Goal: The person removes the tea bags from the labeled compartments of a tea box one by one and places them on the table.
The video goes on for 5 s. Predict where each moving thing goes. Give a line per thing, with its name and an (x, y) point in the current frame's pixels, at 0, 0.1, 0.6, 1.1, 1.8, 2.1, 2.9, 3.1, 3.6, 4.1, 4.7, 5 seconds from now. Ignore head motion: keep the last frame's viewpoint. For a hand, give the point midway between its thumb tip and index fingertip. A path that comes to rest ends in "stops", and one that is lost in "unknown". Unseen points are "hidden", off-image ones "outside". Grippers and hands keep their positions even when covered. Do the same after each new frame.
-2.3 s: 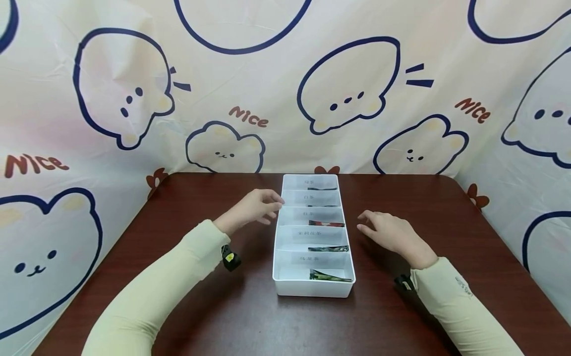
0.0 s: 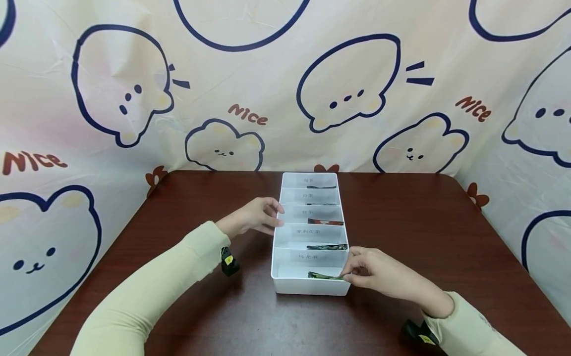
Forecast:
green oolong tea bag: (327, 275) (326, 275) (328, 273) (346, 221) (362, 176) (356, 195) (350, 203) stops
right hand: (338, 280) (338, 280) (345, 279) (361, 209) (366, 163) (357, 183) (351, 194) (350, 195) (351, 195) (351, 178) (346, 205) (339, 251)

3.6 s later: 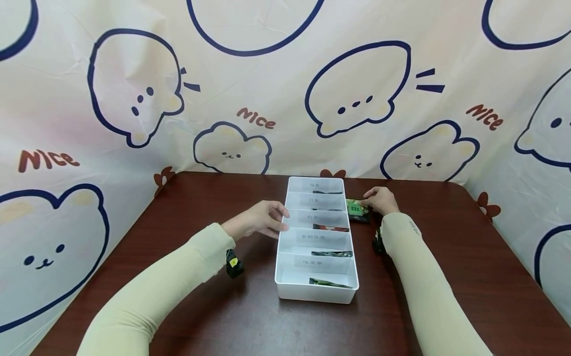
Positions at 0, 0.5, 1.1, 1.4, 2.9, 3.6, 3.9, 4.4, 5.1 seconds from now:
green oolong tea bag: (329, 283) (329, 283) (329, 283) (329, 283) (335, 274) (379, 172) (388, 172) (388, 198) (388, 210)
right hand: (357, 200) (358, 183) (352, 211) (345, 257) (344, 270) (387, 156) (394, 158) (389, 186) (387, 199)

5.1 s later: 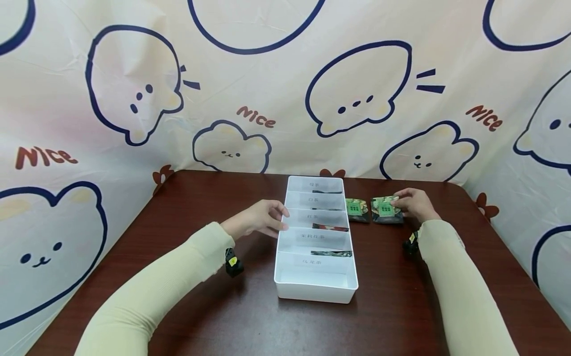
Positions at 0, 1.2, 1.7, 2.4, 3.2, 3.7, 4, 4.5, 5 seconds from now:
right hand: (386, 199) (384, 204) (384, 205) (384, 190) (353, 208) (339, 249) (338, 254) (341, 258) (345, 259)

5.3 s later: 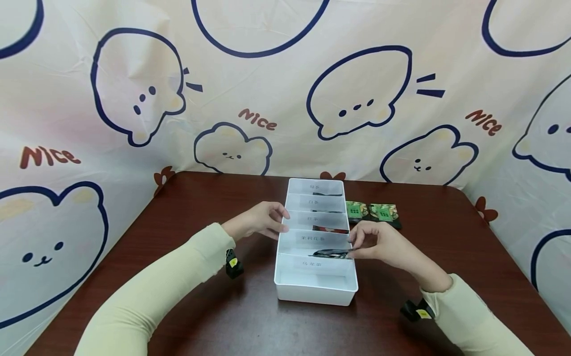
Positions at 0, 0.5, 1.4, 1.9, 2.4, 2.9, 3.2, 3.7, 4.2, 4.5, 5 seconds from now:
teal jasmine tea bag: (332, 253) (350, 229) (409, 176) (427, 201) (423, 215) (419, 218) stops
right hand: (347, 254) (359, 215) (420, 162) (433, 187) (425, 201) (420, 206) (418, 207) (417, 209) (416, 209) (417, 208) (417, 177)

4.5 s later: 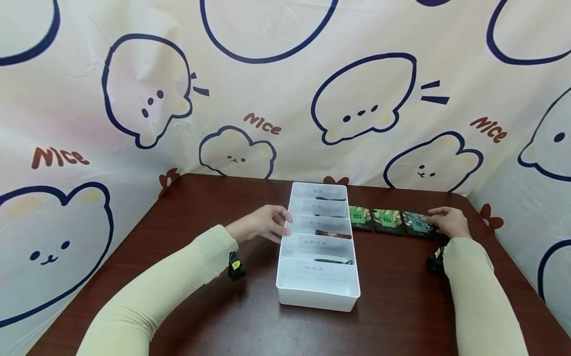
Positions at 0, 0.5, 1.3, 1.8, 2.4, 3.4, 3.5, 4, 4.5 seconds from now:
teal jasmine tea bag: (334, 261) (334, 261) (334, 261) (334, 261) (331, 261) (335, 252) (337, 246) (367, 217) (379, 219)
right hand: (420, 214) (421, 183) (363, 214) (340, 256) (340, 265) (346, 253) (348, 244) (377, 208) (383, 207)

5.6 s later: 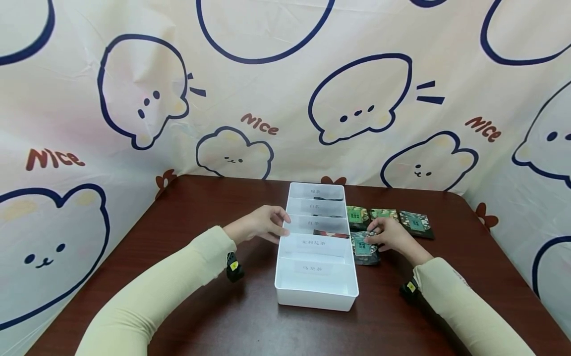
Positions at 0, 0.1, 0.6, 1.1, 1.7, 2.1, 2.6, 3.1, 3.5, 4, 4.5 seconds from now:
red tea bag: (331, 233) (331, 233) (331, 233) (331, 233) (331, 233) (331, 233) (329, 233) (329, 233) (331, 233) (351, 222) (387, 217)
right hand: (360, 237) (360, 237) (360, 239) (359, 240) (355, 216) (337, 234) (338, 238) (340, 239) (345, 237) (360, 214) (397, 201)

